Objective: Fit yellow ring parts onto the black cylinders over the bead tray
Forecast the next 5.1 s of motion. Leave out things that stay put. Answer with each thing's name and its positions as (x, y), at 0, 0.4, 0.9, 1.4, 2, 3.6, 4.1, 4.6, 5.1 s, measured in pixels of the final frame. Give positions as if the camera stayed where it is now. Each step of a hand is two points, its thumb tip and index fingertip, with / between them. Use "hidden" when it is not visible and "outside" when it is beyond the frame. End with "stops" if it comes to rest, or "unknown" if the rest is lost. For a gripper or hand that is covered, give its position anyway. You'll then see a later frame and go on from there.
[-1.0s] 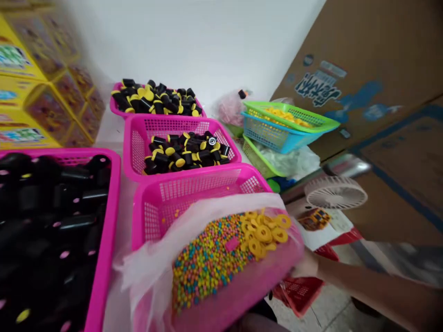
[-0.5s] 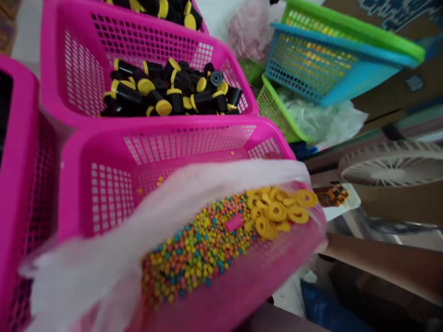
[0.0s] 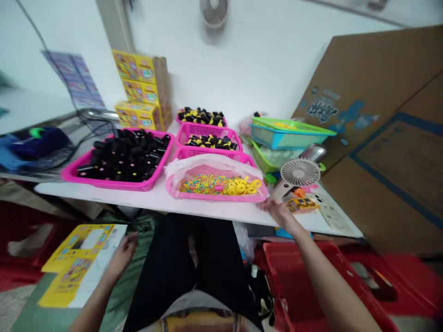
pink basket tray of beads and yellow rings: (216, 179) (216, 180) (224, 200) (196, 309) (191, 292) (202, 264) stops
right hand: (269, 206)/(263, 207) (251, 177)/(246, 174) (266, 196)/(256, 193) (256, 281)/(246, 281) unknown

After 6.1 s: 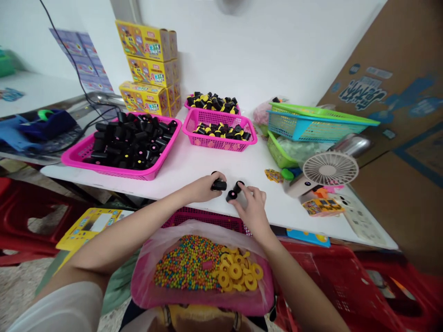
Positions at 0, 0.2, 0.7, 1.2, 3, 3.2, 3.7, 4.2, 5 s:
left hand: (220, 196)/(225, 184) (227, 202)/(233, 193) (230, 195)/(237, 186) (222, 193)/(225, 184) (137, 171)/(142, 150) (144, 171)/(147, 149) (151, 161)/(146, 157) (150, 160)/(145, 158) (167, 161)/(156, 146)
right hand: (233, 195)/(236, 184) (239, 186)/(232, 170) (245, 190)/(244, 177) (238, 196)/(243, 186) (243, 193)/(247, 180) (241, 194)/(244, 183) (240, 195)/(242, 186) (241, 195)/(241, 186) (257, 190)/(253, 188)

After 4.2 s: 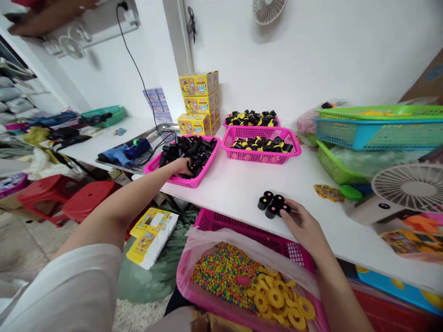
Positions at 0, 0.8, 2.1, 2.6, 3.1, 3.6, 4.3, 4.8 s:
left hand: (194, 172)/(191, 169) (209, 171)/(202, 160) (229, 190)/(219, 187) (225, 192)/(216, 187) (231, 207)/(223, 200) (234, 218)/(232, 209) (231, 209)/(229, 205) (235, 211)/(226, 193)
right hand: (280, 211)/(282, 201) (298, 206)/(295, 204) (236, 199)/(239, 189) (234, 196)/(231, 193) (240, 217)/(234, 207) (234, 217)/(226, 206) (242, 205)/(235, 201) (250, 288)/(241, 292)

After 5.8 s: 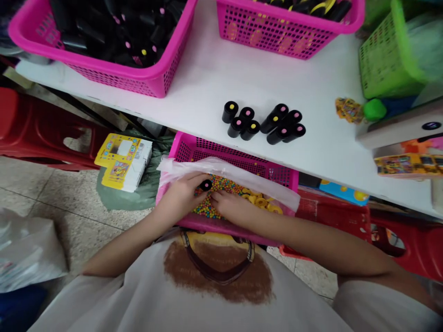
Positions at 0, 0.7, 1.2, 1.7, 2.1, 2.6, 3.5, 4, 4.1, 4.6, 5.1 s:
black cylinder with pink dot: (206, 185) (205, 199) (199, 169) (206, 125) (211, 97) stops
black cylinder with yellow dot: (229, 112) (229, 112) (229, 112) (229, 112) (204, 151) (201, 200) (196, 117) (201, 114) (202, 114) (208, 111) (208, 111)
black cylinder with pink dot: (236, 126) (236, 126) (236, 126) (236, 126) (236, 126) (236, 126) (236, 126) (234, 127) (230, 135) (196, 201) (193, 190)
left hand: (205, 188)/(214, 180) (208, 204)/(213, 193) (207, 177)/(210, 159) (221, 124)/(224, 92) (211, 164)/(218, 146) (209, 207)/(211, 198) (202, 129)/(197, 102) (237, 135)/(234, 119) (231, 142)/(230, 129) (203, 208)/(202, 202) (198, 197)/(196, 186)
right hand: (217, 204)/(212, 207) (225, 200)/(208, 197) (244, 202)/(228, 200) (218, 201)/(213, 203) (219, 204)/(207, 202) (220, 203)/(203, 200) (214, 196)/(210, 196) (210, 203)/(202, 205) (212, 204)/(203, 204) (213, 199)/(203, 198) (228, 198)/(212, 197)

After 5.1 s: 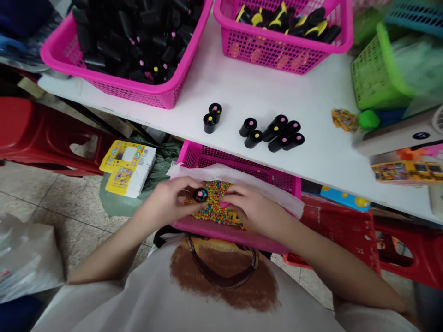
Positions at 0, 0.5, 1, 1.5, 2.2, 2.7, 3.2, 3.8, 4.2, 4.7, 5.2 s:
small pink scoop: (224, 205) hidden hidden hidden hidden hidden hidden hidden (219, 198) hidden hidden
black cylinder with pink dot: (200, 195) (203, 118) (209, 111) stops
black cylinder with yellow dot: (253, 138) (253, 138) (255, 138) (200, 205) (201, 201) (195, 191) (200, 118) (204, 118) stops
black cylinder with pink dot: (248, 126) (248, 126) (248, 126) (248, 126) (248, 126) (248, 126) (248, 126) (246, 140) (203, 205) (210, 197) (198, 187)
left hand: (204, 202)/(202, 191) (207, 132)/(199, 115) (257, 146)/(259, 130) (200, 212)/(207, 207) (207, 205)/(214, 195) (202, 198)/(204, 184) (203, 135)/(194, 100) (244, 151)/(250, 140) (208, 211)/(210, 192) (214, 205)/(214, 186) (209, 194)/(206, 182)
right hand: (232, 203)/(216, 202) (215, 203)/(212, 204) (211, 206)/(205, 208) (216, 210)/(206, 207) (213, 205)/(207, 201) (235, 202)/(216, 204) (213, 201)/(210, 202) (210, 208)/(201, 205) (221, 201)/(211, 195) (224, 202)/(215, 204) (237, 206)/(225, 211)

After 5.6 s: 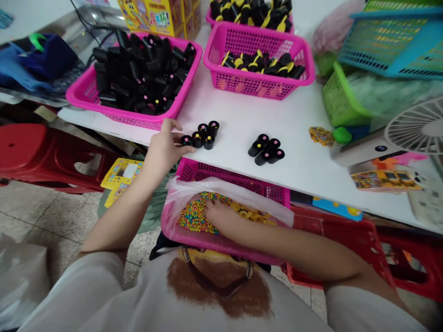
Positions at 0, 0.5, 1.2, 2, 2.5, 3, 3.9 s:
black cylinder with yellow dot: (255, 148) (257, 147) (199, 214) (185, 181) (200, 135) (201, 142) (201, 142)
black cylinder with pink dot: (262, 158) (262, 158) (262, 158) (262, 158) (262, 158) (239, 180) (199, 217)
left hand: (198, 147)/(182, 130) (250, 159)/(257, 142) (198, 221)/(204, 212) (191, 188)/(190, 176) (202, 145)/(195, 117) (271, 172)/(269, 140) (198, 223)/(206, 211)
right hand: (211, 211)/(208, 214) (202, 216)/(199, 220) (216, 216)/(206, 209) (224, 218)/(218, 219) (209, 216)/(205, 217) unknown

